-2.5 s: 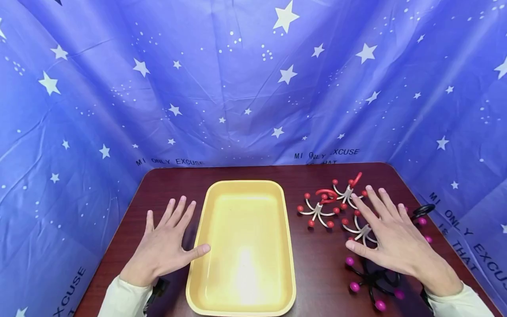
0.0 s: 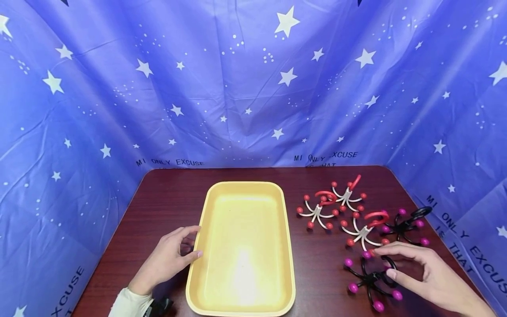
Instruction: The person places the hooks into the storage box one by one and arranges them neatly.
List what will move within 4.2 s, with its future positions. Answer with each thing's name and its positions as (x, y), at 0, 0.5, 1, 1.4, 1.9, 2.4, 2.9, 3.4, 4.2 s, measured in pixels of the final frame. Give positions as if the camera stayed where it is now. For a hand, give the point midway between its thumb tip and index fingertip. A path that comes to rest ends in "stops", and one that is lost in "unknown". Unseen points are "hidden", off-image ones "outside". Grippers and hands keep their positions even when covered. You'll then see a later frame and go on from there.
black hook with magenta ball tips: (372, 279) (369, 278) (367, 278) (363, 275) (359, 264) (353, 251) (343, 241) (328, 226) (295, 208)
right hand: (387, 263) (386, 266) (386, 268) (384, 265) (379, 252) (371, 243) (358, 226) (345, 209) (306, 188)

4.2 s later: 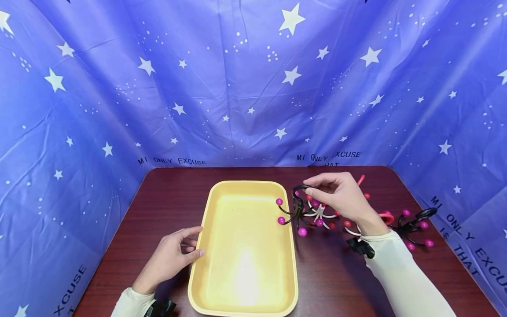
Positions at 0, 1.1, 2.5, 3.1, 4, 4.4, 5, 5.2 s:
black hook with magenta ball tips: (299, 209) (257, 200) (232, 204) stops
right hand: (310, 188) (259, 178) (230, 187) (243, 178) (273, 178) (297, 180) (334, 182) (336, 184)

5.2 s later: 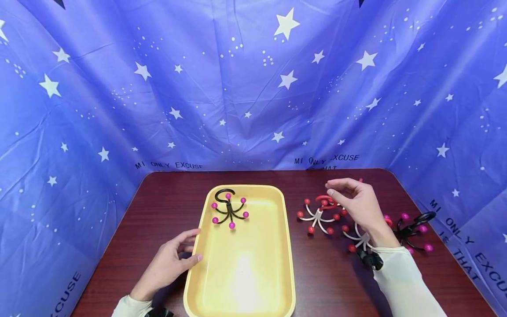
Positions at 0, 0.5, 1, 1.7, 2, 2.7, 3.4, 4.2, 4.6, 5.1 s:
white hook with red ball tips: (318, 214) (318, 214) (318, 213) (317, 212) (317, 209) (314, 204) (300, 200) (280, 200) (269, 202) (259, 205)
right hand: (333, 188) (332, 196) (329, 197) (329, 194) (328, 190) (325, 183) (311, 177) (286, 177) (272, 180) (261, 185)

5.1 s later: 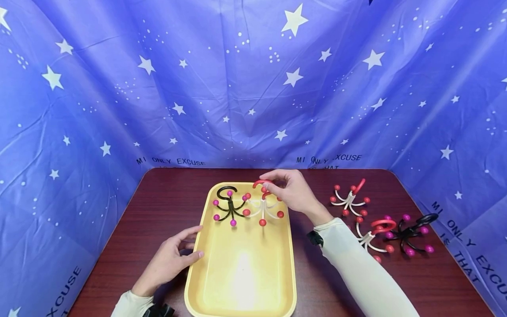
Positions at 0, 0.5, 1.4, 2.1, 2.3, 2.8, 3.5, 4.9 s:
right hand: (265, 183) (261, 190) (262, 194) (269, 187) (273, 185) (284, 184) (309, 184) (365, 199)

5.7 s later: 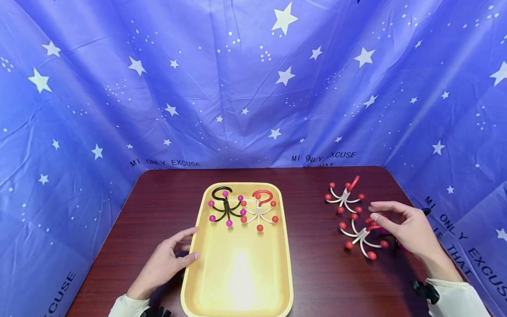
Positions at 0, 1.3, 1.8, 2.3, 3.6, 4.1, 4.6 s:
white hook with red ball tips: (364, 233) (362, 231) (361, 230) (363, 228) (355, 218) (348, 215) (340, 214)
right hand: (378, 212) (377, 216) (380, 214) (380, 211) (371, 195) (364, 192) (355, 191)

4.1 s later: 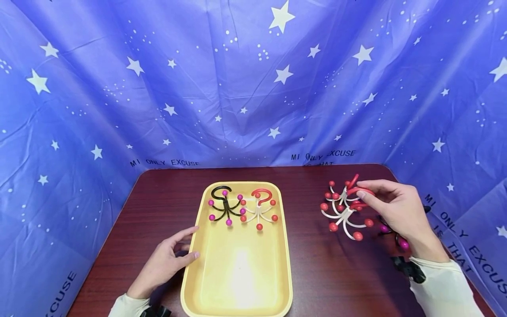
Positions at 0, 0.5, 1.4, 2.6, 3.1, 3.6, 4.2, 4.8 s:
white hook with red ball tips: (346, 213) (337, 213) (308, 211) (267, 218) (256, 221) (245, 225) (236, 226) (230, 234)
right hand: (363, 190) (354, 189) (319, 187) (270, 196) (256, 198) (242, 201) (231, 206) (225, 213)

